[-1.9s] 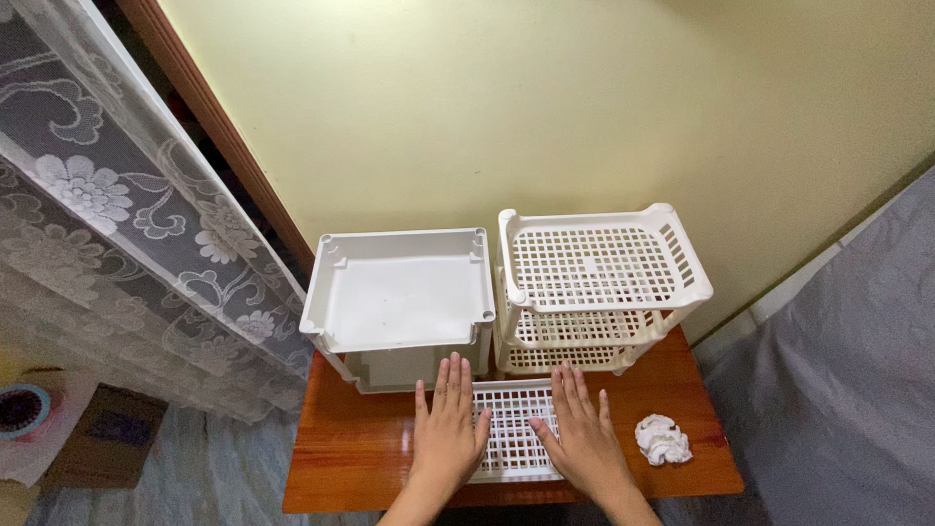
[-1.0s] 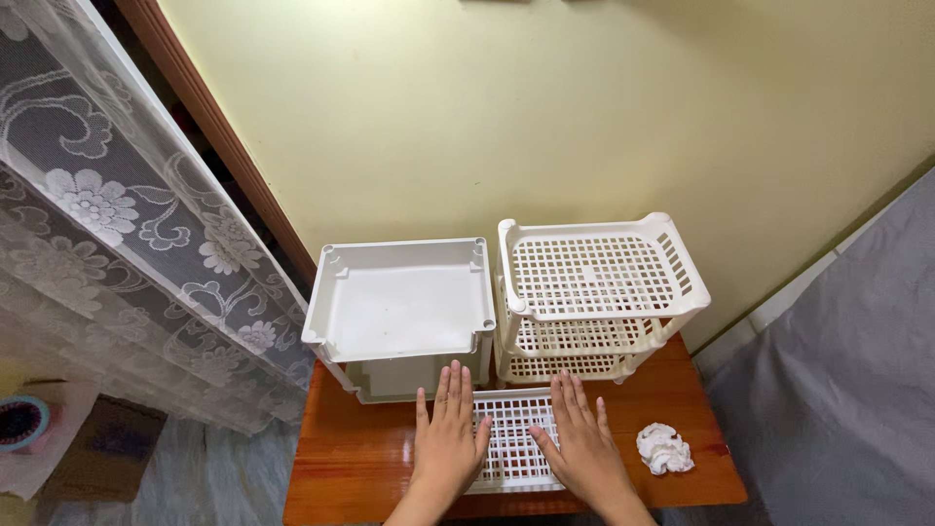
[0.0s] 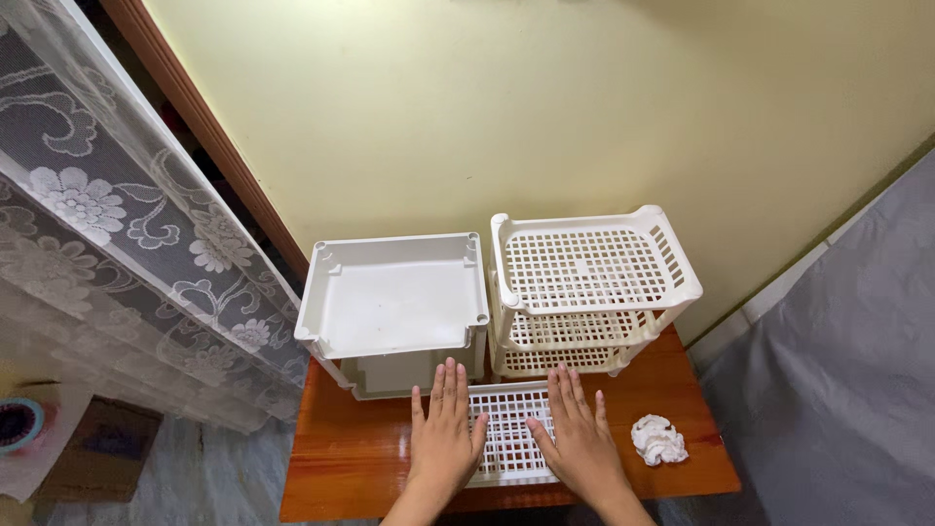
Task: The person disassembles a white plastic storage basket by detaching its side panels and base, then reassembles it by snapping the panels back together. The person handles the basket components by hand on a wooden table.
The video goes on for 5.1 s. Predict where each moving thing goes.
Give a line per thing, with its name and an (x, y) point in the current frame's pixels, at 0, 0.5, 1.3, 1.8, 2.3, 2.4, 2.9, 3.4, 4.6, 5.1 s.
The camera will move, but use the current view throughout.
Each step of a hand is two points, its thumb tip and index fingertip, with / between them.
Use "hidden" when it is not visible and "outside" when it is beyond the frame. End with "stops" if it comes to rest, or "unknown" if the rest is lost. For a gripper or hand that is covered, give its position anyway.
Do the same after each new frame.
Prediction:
left hand: (483, 412)/(457, 367) (484, 414)/(459, 369) (480, 416)/(450, 373) (419, 412)/(413, 394) (405, 451)/(410, 439) (403, 452)/(410, 441) (410, 426)/(431, 428) (415, 405)/(436, 415) (434, 425)/(473, 427) (436, 433)/(439, 422)
right hand: (530, 419)/(557, 371) (532, 420)/(557, 371) (542, 418)/(567, 373) (591, 412)/(599, 400) (607, 437)/(602, 427) (606, 439)/(599, 432) (598, 426)/(577, 420) (588, 410)/(560, 411) (592, 407)/(561, 410) (576, 423)/(595, 389)

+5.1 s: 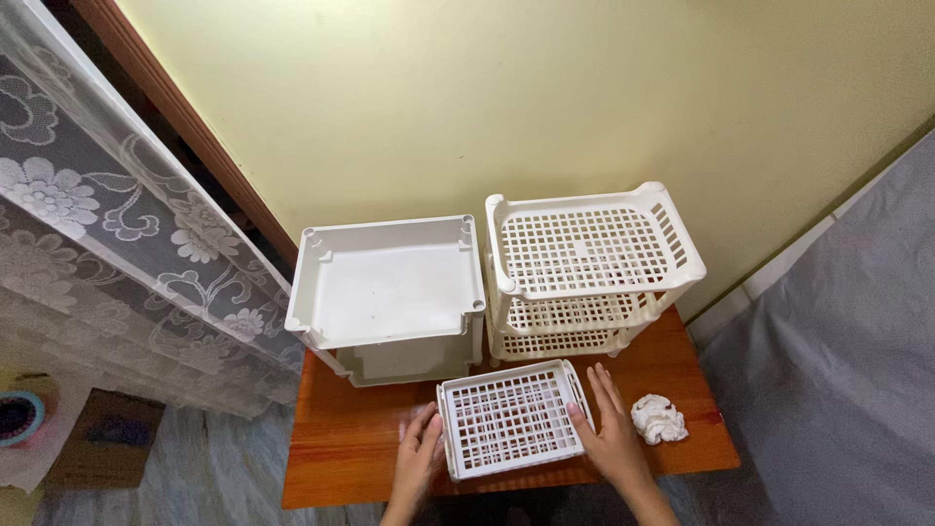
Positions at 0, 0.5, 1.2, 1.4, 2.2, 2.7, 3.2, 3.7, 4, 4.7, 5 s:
small white two-tier plastic basket: (514, 419) (514, 418) (518, 417) (523, 415) (523, 426) (497, 428) (497, 428) (497, 429) (494, 433) (488, 432) (486, 431)
white arched grid side panel: (447, 431) (447, 430) (449, 429) (454, 427) (482, 425) (492, 426) (495, 426) (495, 427) (484, 431) (473, 434) (475, 434)
left hand: (432, 419)/(435, 408) (446, 427)/(445, 413) (448, 427)/(447, 415) (455, 426)/(452, 413) (435, 410)/(448, 412) (450, 412)/(458, 419) (448, 383)/(417, 358) (461, 382)/(463, 375) (449, 387)/(453, 379) (451, 371)/(448, 374) (472, 374)/(464, 393)
right hand: (573, 407)/(593, 373) (497, 476)/(493, 437) (491, 467)/(473, 443) (495, 465)/(478, 442) (525, 465)/(527, 432) (534, 466)/(533, 445) (534, 472)/(534, 445) (537, 471)/(533, 454) (569, 391)/(555, 381) (513, 375)/(507, 371) (509, 373)/(504, 370)

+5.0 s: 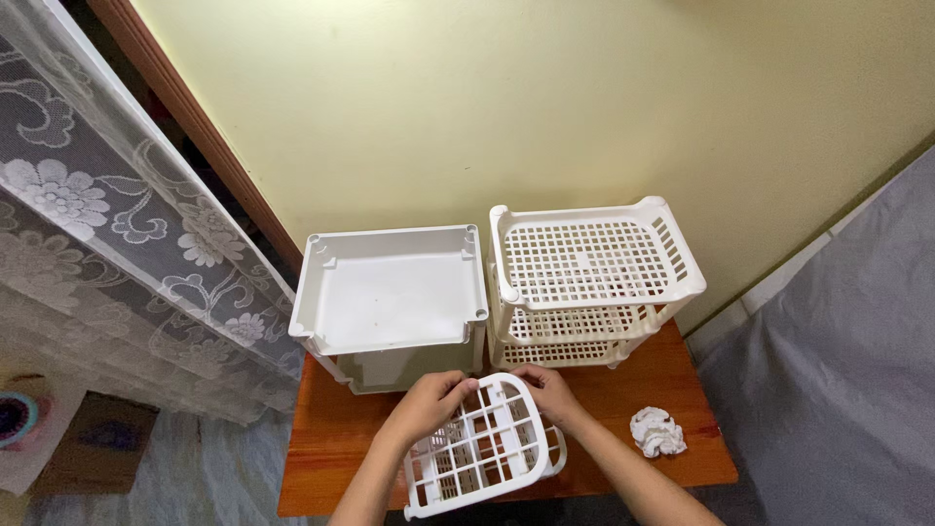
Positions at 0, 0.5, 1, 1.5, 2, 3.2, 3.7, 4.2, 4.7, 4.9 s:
small white two-tier plastic basket: (488, 443) (481, 447) (486, 443) (485, 447) (498, 448) (506, 453) (506, 452) (510, 452) stops
left hand: (475, 384)/(467, 404) (463, 385)/(453, 407) (462, 380)/(454, 402) (458, 380)/(449, 405) (466, 379)/(454, 408) (473, 394)/(467, 414) (471, 398)/(463, 419) (470, 394)/(464, 414) (462, 387)/(463, 400) (475, 421)/(456, 373)
right hand: (511, 384)/(506, 381) (487, 395)/(474, 387) (491, 387)/(481, 386) (490, 387)/(480, 388) (496, 388)/(487, 388) (506, 382)/(501, 396) (505, 387)/(502, 393) (505, 395)/(499, 395) (497, 387)/(487, 384) (509, 382)/(497, 371)

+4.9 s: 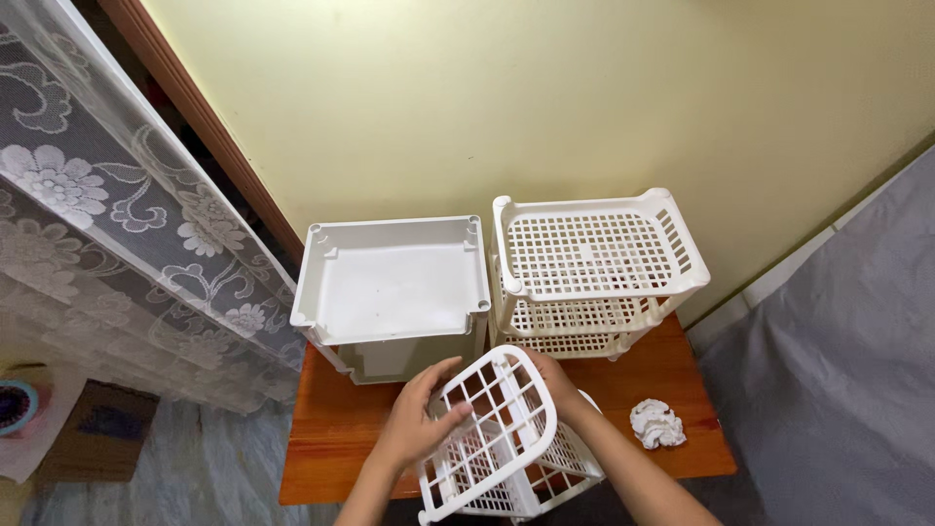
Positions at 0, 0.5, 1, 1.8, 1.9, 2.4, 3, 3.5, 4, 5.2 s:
small white two-tier plastic basket: (514, 444) (518, 436) (515, 432) (508, 425) (505, 424) (498, 421) (506, 425) (594, 403) (548, 400) (549, 408)
white arched grid side panel: (486, 432) (499, 423) (496, 419) (480, 414) (479, 411) (480, 412) (477, 417) (304, 395) (406, 409) (417, 407)
left hand: (474, 411)/(456, 362) (488, 498)/(449, 365) (481, 494)/(450, 367) (476, 490)/(460, 379) (476, 488)/(466, 388) (472, 489)/(467, 408) (474, 498)/(463, 410) (372, 460)/(333, 359) (429, 471)/(408, 390) (440, 463)/(421, 391)
right hand: (508, 372)/(497, 361) (516, 368)/(505, 359) (558, 415)/(550, 380) (538, 457)/(535, 433) (531, 460)/(529, 435) (528, 449)/(525, 429) (534, 450)/(529, 427) (617, 413)/(618, 403) (592, 413)/(597, 416) (596, 427)/(599, 428)

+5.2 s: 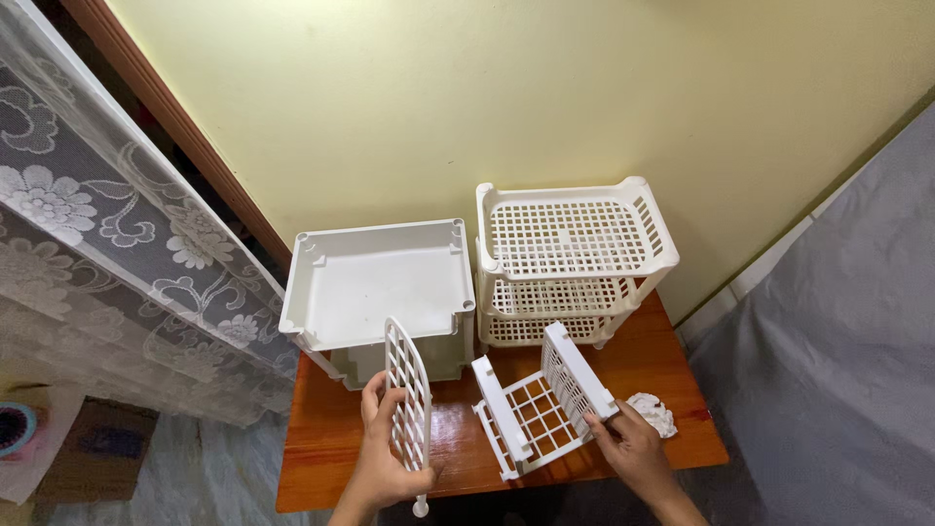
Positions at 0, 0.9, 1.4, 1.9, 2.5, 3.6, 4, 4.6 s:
small white two-tier plastic basket: (542, 405) (544, 411) (545, 412) (553, 416) (562, 415) (547, 418) (532, 419) (520, 422)
white arched grid side panel: (409, 409) (412, 411) (417, 415) (415, 434) (418, 443) (408, 445) stops
left hand: (435, 463)/(414, 394) (438, 466)/(420, 400) (452, 475)/(420, 401) (443, 489)/(395, 420) (419, 502)/(411, 416) (439, 420)/(425, 391) (441, 401)/(456, 406) (449, 409)/(456, 417)
right hand: (589, 421)/(592, 422) (591, 425)/(592, 422) (594, 425)/(596, 425) (600, 430)/(603, 432) (612, 430)/(620, 439) (600, 433)/(601, 429) (588, 435)/(587, 424) (594, 422)/(587, 410)

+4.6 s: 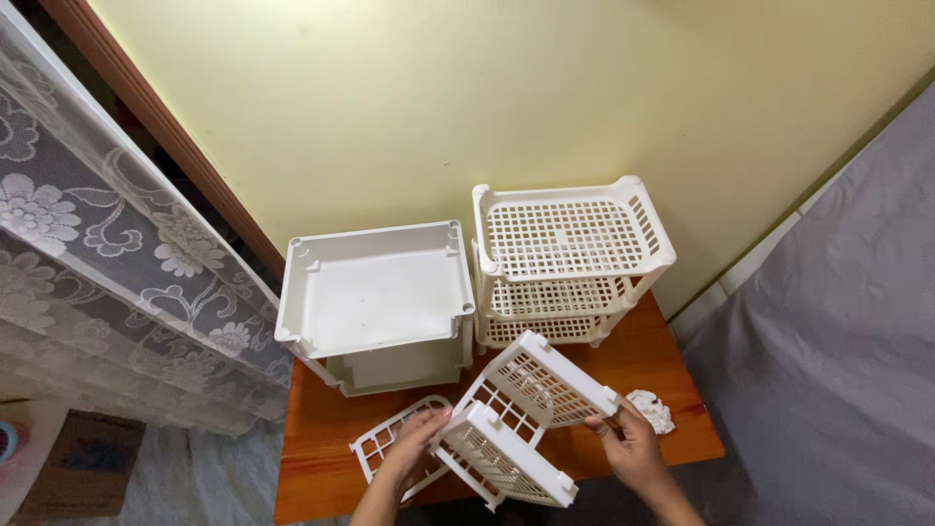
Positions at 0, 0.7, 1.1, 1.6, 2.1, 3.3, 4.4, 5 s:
small white two-tier plastic basket: (517, 422) (515, 420) (509, 417) (515, 425) (520, 429) (505, 433) stops
left hand: (446, 411)/(453, 418) (447, 418)/(462, 409) (437, 429)/(440, 409) (454, 438)/(439, 403) (464, 437)/(443, 401) (448, 371)/(454, 397) (445, 382)/(459, 399) (441, 381)/(454, 401)
right hand: (591, 420)/(584, 408) (591, 395)/(580, 388) (609, 389)/(603, 366) (565, 402)/(580, 352) (547, 408)/(545, 371) (531, 428)/(535, 396) (535, 418)/(528, 405) (545, 422)/(528, 404)

